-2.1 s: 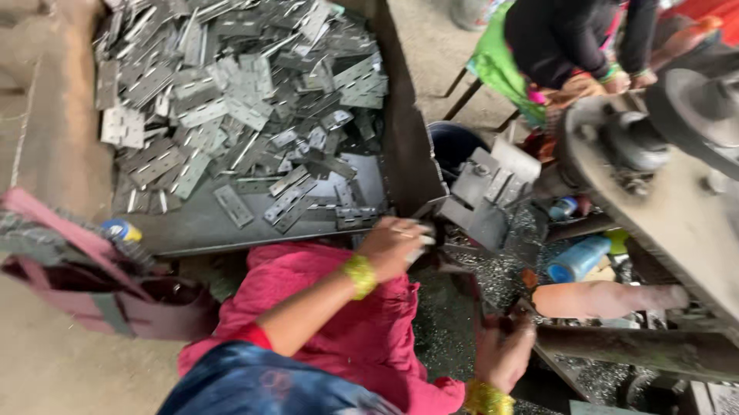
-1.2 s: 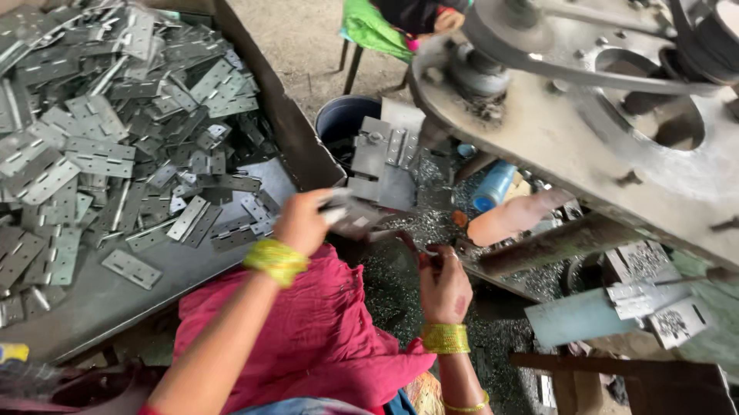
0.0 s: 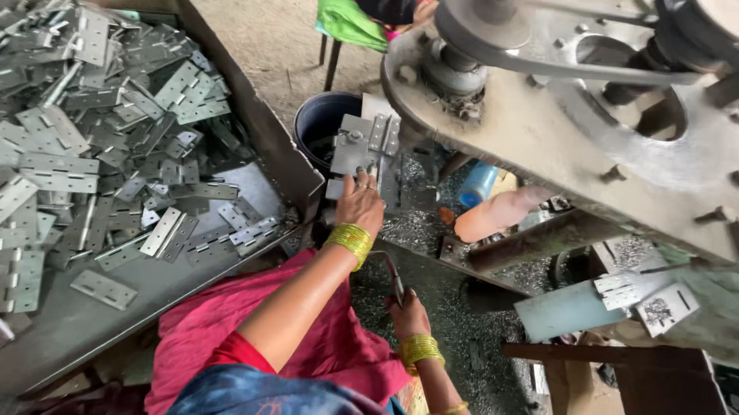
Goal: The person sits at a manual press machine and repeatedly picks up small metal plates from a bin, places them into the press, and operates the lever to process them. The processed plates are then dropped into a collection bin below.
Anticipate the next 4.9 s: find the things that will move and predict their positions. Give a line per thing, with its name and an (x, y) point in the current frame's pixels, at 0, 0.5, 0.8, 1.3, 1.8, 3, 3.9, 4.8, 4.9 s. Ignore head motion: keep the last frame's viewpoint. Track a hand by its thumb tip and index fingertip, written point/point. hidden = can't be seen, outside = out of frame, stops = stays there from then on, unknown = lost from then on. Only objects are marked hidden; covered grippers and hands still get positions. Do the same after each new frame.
bent metal press lever: (394, 277) (397, 274) (393, 281) (394, 281) (396, 243) (399, 247) (396, 275) stops
steel hinge plate: (385, 134) (387, 127) (386, 120) (373, 106) hidden hidden hidden hidden hidden
steel hinge plate: (372, 173) (377, 163) (378, 153) (377, 135) hidden hidden hidden hidden hidden
steel hinge plate: hidden hidden hidden hidden (375, 197) (381, 183) (374, 165) (373, 151) (372, 150)
left hand: (378, 203)/(371, 199) (383, 193)/(377, 185) (378, 182)/(375, 167) (381, 167)/(378, 150) (371, 211)/(379, 202) (383, 209)/(371, 212) (383, 185)/(377, 172) (374, 185)/(372, 177) (373, 181)/(372, 167)
right hand: (394, 300)/(402, 296) (399, 296)/(408, 290) (392, 302)/(399, 294) (386, 302)/(397, 294) (410, 244)/(427, 230) (401, 255)/(414, 236) (394, 301)/(403, 291) stops

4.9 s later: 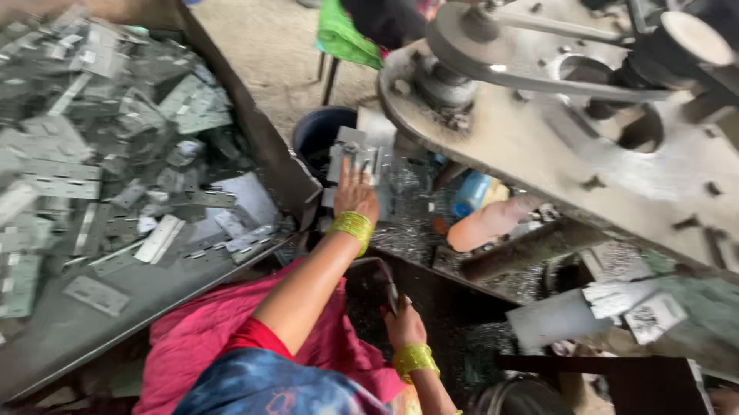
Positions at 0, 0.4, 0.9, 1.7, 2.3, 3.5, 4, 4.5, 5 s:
bent metal press lever: (389, 286) (390, 289) (393, 256) (387, 238) (395, 253) (399, 277) (398, 275) (395, 264) (398, 266)
steel hinge plate: (368, 163) (375, 153) (378, 159) (378, 159) (378, 159) (381, 136) (374, 122) hidden hidden
steel hinge plate: (164, 240) (164, 240) (164, 240) (221, 243) (372, 202) (372, 169) (372, 152) hidden hidden
left hand: (369, 193)/(368, 179) (384, 194)/(378, 173) (207, 241)/(207, 243) (223, 244)/(211, 233) (375, 232)/(370, 217) (374, 203)/(369, 203) (374, 188)/(370, 187) (380, 219)/(364, 207) (391, 211)/(385, 208)
right hand: (387, 311)/(402, 302) (389, 317)/(403, 303) (414, 261)/(428, 246) (408, 234)/(417, 228) (409, 251)/(419, 246) (398, 297)/(412, 292) (401, 299)/(411, 297) (401, 276)/(418, 257) (407, 262)/(416, 250)

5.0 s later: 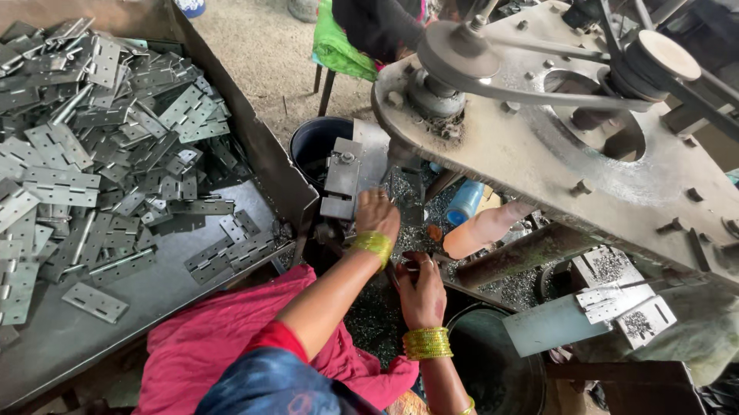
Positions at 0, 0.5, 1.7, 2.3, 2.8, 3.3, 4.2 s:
bent metal press lever: (393, 272) (389, 263) (385, 293) (392, 285) (385, 267) (384, 252) (383, 253)
steel hinge plate: (251, 250) (251, 250) (251, 250) (251, 250) (251, 250) (251, 251) (368, 218)
left hand: (386, 219)/(380, 216) (375, 210)/(364, 214) (367, 197)/(374, 172) (365, 196)/(364, 183) (366, 194)/(371, 164) (248, 258)/(241, 240) (375, 231)/(380, 214)
right hand: (402, 268)/(411, 256) (397, 282)/(410, 267) (385, 316)/(397, 314) (391, 308)/(403, 302) (400, 281)/(415, 271) (406, 254)/(413, 243) (400, 267)/(405, 258)

